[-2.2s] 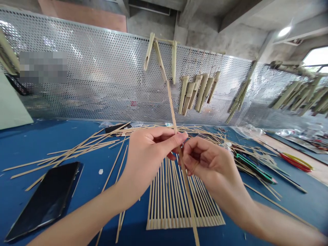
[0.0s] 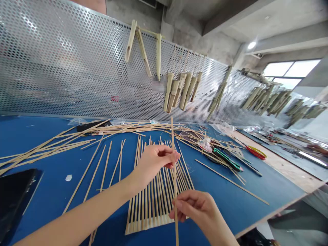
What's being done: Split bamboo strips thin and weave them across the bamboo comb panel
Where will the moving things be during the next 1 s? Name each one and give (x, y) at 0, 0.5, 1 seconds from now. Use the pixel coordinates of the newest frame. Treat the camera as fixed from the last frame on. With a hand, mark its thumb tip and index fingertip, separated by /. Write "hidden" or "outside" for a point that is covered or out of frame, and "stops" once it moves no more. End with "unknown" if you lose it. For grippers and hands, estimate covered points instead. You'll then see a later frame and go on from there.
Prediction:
long narrow bamboo strip: (175, 179) (180, 180) (175, 187)
left hand: (181, 154)/(180, 157) (187, 172)/(186, 167) (165, 142)/(165, 142)
right hand: (175, 197)/(173, 207) (179, 195)/(175, 199) (177, 203)/(177, 208)

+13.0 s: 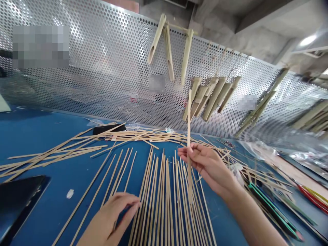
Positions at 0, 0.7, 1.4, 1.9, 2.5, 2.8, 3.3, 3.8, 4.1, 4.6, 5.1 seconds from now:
wider flat bamboo strip: (189, 145) (159, 118) (168, 132) (166, 104) (166, 130) (169, 132) (165, 144) (169, 138) (172, 141) (169, 152) (171, 149)
left hand: (136, 205)/(142, 200) (168, 163)/(169, 166) (170, 171)/(175, 174) (167, 173)/(171, 180) (168, 179)/(167, 188) (170, 173)/(175, 178) (167, 175)/(172, 181) (169, 168)/(174, 173) (169, 172)/(174, 179) (169, 169)/(174, 167) (169, 172)/(173, 178)
right hand: (186, 148)/(186, 149) (172, 172)/(172, 176) (172, 173)/(170, 182) (172, 175)/(173, 190) (172, 181)/(176, 193) (172, 181)/(174, 193) (172, 180)/(175, 201) (167, 181)/(172, 200) (168, 182)/(170, 206) (168, 188)/(172, 211) (168, 182)/(169, 208)

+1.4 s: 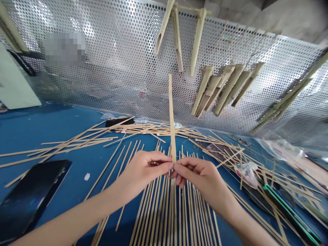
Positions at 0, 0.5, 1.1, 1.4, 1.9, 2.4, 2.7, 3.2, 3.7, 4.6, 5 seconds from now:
wider flat bamboo strip: (172, 124) (171, 96) (170, 122) (173, 125) (169, 137) (173, 131) (176, 135) (172, 145) (174, 142) (177, 154) (174, 163)
left hand: (173, 164)/(178, 167) (170, 166)/(174, 173) (170, 171)/(170, 180) (173, 166)/(178, 171) (170, 167)/(174, 174) (172, 160)/(177, 166) (172, 165)/(176, 172) (172, 162)/(177, 160) (172, 165)/(176, 171) (174, 162)/(180, 169) (171, 168)/(177, 175)
right hand: (174, 166)/(172, 175) (175, 168)/(176, 183) (175, 174)/(178, 185) (174, 174)/(176, 186) (174, 172)/(177, 193) (169, 174)/(174, 192) (170, 174)/(171, 197) (170, 180)/(173, 202) (170, 174)/(171, 199) (170, 172)/(169, 195) (169, 181)/(172, 209)

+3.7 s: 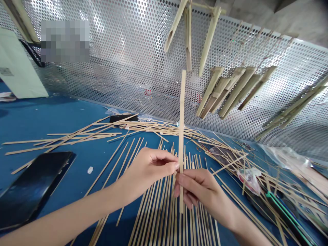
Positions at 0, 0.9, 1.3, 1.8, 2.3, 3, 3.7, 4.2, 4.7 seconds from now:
wider flat bamboo strip: (181, 142) (184, 154) (180, 163) (182, 164) (181, 169) (182, 175) (180, 172) (182, 172) (182, 176)
left hand: (178, 165)/(182, 171) (181, 162)/(186, 170) (177, 168)/(184, 175) (178, 171)/(181, 178) (178, 165)/(184, 163) (179, 168)/(184, 173) (180, 167)/(185, 171) (181, 169)/(187, 172) (180, 173)/(188, 179)
right hand: (176, 174)/(175, 199) (177, 172)/(174, 195) (175, 181)/(177, 210) (178, 184)/(176, 204) (175, 184)/(177, 205) (179, 175)/(175, 195) (179, 173)/(175, 199) (181, 175)/(177, 201) (179, 181)/(177, 207)

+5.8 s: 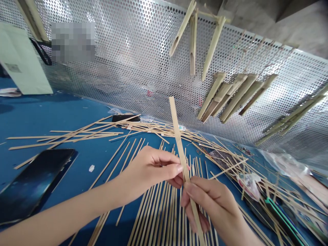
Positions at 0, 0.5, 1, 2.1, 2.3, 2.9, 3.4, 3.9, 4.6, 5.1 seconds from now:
left hand: (185, 169)/(194, 175) (184, 167)/(199, 187) (181, 173)/(194, 194) (184, 178)/(196, 201) (185, 177)/(195, 200) (185, 178)/(199, 191) (187, 174)/(200, 178) (183, 176)/(198, 184) (186, 172)/(195, 182) (176, 178)/(183, 199)
right hand: (183, 182)/(183, 209) (185, 175)/(178, 198) (181, 182)/(177, 208) (184, 187)/(181, 218) (184, 187)/(182, 218) (185, 191)/(183, 225) (185, 189)/(184, 224) (183, 193)/(183, 229) (184, 180)/(180, 207) (182, 188)/(176, 219)

